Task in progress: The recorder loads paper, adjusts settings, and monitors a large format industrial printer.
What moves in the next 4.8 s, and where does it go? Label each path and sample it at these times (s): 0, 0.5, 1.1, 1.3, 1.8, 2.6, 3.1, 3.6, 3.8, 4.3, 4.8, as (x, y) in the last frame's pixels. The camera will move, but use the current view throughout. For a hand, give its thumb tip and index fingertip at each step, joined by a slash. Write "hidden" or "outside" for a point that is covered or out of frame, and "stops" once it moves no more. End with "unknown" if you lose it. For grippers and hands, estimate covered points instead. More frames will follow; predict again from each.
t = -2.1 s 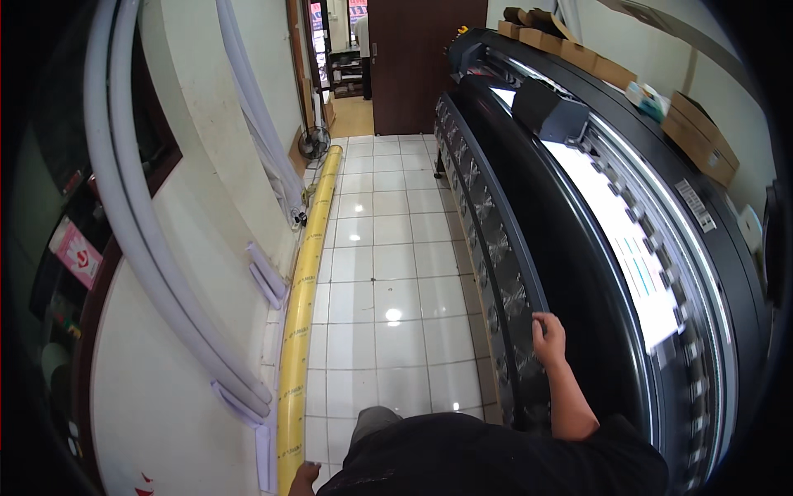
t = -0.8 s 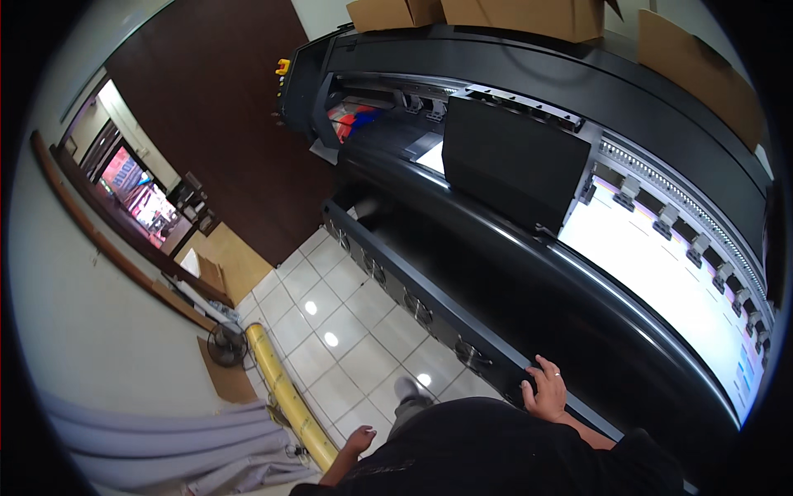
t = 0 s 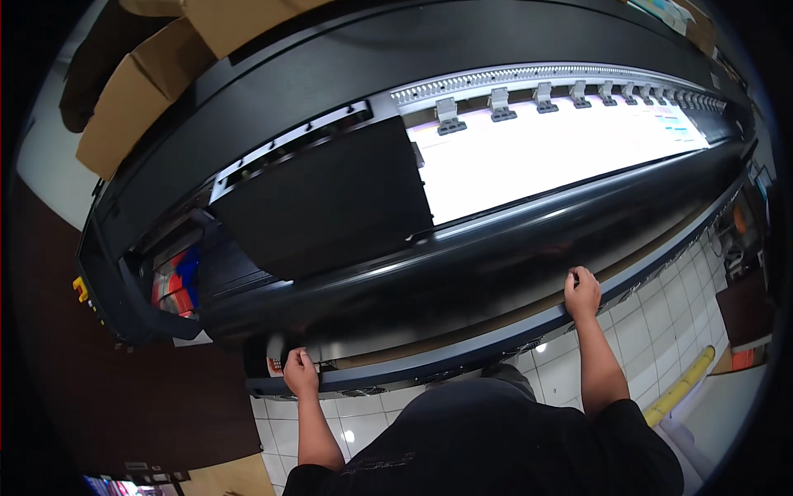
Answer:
shiny metal hinged flap: (192, 339) (192, 339) (192, 339) (192, 339) (192, 339) (192, 339) (192, 339) (192, 339) (192, 332) (195, 313) (193, 311)
left hand: (304, 352)/(305, 353) (297, 355)/(298, 359) (301, 354)/(301, 358) (301, 355)/(302, 359) (305, 354)/(306, 358) (172, 368)/(174, 365) (128, 344)/(129, 342) (122, 356)/(123, 355) (177, 350)/(182, 346) (175, 317)/(169, 317) (215, 307)/(197, 314)
right hand: (571, 276)/(572, 275) (576, 277)/(577, 278) (578, 277)/(579, 277) (579, 277)/(580, 278) (582, 277)/(583, 277) (570, 283)/(572, 274) (439, 342)/(443, 333) stops

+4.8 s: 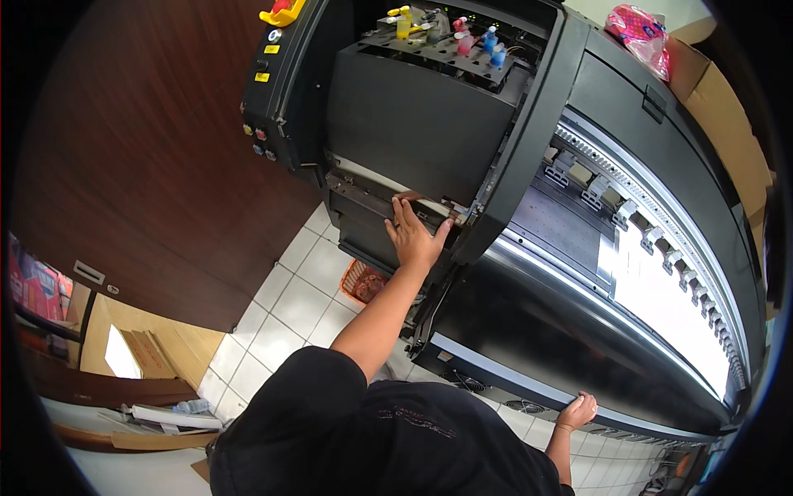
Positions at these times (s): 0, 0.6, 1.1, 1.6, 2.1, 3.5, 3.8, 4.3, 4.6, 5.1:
dark gray hinged printer cover panel: (375, 238) (375, 238) (383, 253) (352, 285) (382, 192) (402, 190) (402, 190) (402, 190) (402, 190) hidden
flat metal media edge clamp: (607, 255) (607, 255) (607, 255) (607, 255) (607, 255) (607, 255) (607, 255) (600, 250) (565, 219) hidden
left hand: (445, 221)/(401, 201) (441, 217)/(408, 207) (374, 268)/(377, 270) (291, 316)/(313, 299) (366, 191)/(360, 175) (246, 54)/(237, 63) (371, 106)/(354, 90) (594, 267)/(587, 260) (566, 241)/(548, 228) (689, 344)/(698, 335)
right hand: (581, 398)/(582, 395) (584, 398)/(583, 397) (583, 399)/(581, 398) (580, 400)/(580, 398) (575, 394)/(575, 390) (575, 393)/(576, 389) (545, 414)/(563, 407) outside outside outside

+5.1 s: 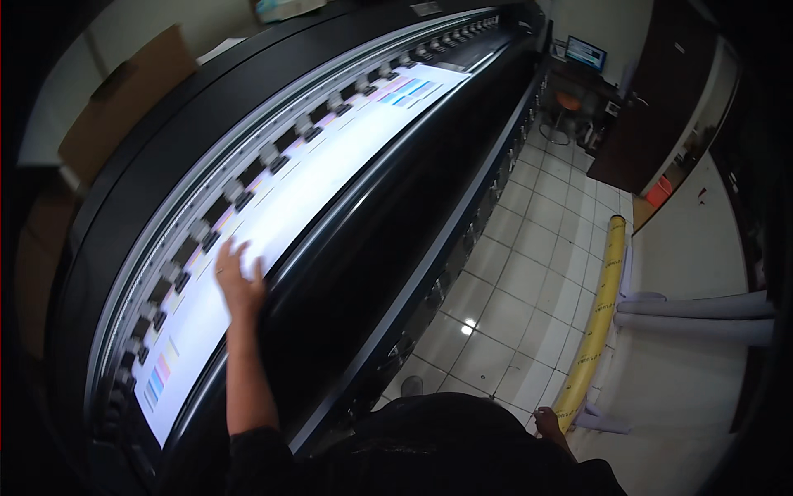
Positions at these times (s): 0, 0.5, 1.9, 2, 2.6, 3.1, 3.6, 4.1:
left hand: (248, 265)/(236, 249) (378, 150)/(368, 142) (458, 94)/(452, 88) (456, 95)/(450, 89) (451, 95)/(445, 91) (502, 94)/(494, 97) (595, 156)/(593, 165) (584, 152)/(585, 162)
right hand: (532, 415)/(534, 411) (602, 262)/(602, 261) (496, 64)/(495, 60) (509, 74)/(507, 72) (558, 115)/(558, 118) (579, 107)/(580, 110) (531, 61)/(528, 61) (533, 46)/(533, 47)

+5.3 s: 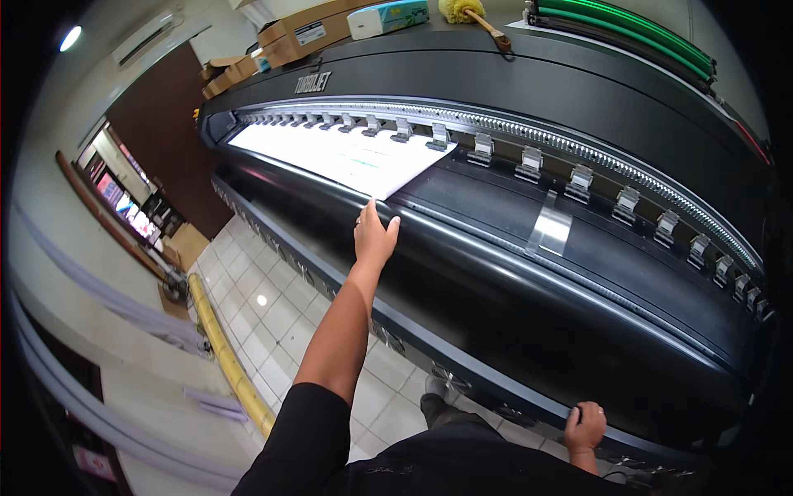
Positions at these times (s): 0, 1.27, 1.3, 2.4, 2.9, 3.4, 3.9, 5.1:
white paper sheet with color test bars: (341, 155) (205, 198) (198, 199) (216, 203) (249, 197) (259, 206) (226, 204) (217, 213)
left hand: (396, 219)/(372, 200) (194, 293)/(202, 290) (187, 291)/(196, 288) (240, 274)/(251, 261) (260, 290)/(262, 283) (248, 306)/(257, 303) (213, 265)/(221, 266) (219, 276)/(220, 279)
right hand: (576, 412)/(580, 408) (281, 284)/(283, 280) (272, 284)/(275, 280) (248, 283)/(252, 265) (285, 297)/(286, 294) (288, 322)/(293, 315) (281, 302)/(283, 302) (274, 307)/(279, 305)

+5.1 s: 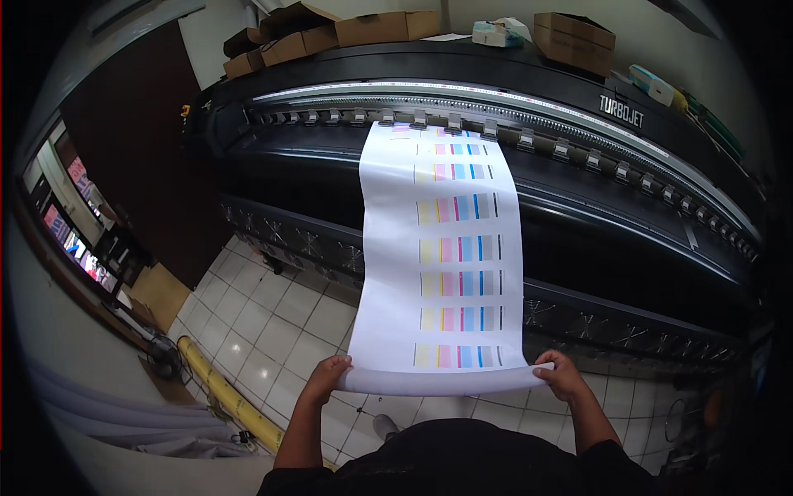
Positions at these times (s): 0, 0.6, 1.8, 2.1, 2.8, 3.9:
white paper sheet with color test bars: (442, 254) (414, 254) (417, 277) (400, 318) (316, 352) (291, 367)
left hand: (351, 364)/(350, 369) (313, 340)/(312, 341) (343, 374)/(338, 379) (326, 356)/(322, 354) (233, 320)/(235, 323) (220, 400)/(221, 402)
right hand: (534, 368)/(538, 362) (486, 387)/(492, 377) (486, 416)/(493, 411) (501, 389)/(508, 381) (432, 320)/(448, 300) (356, 295)/(353, 283)

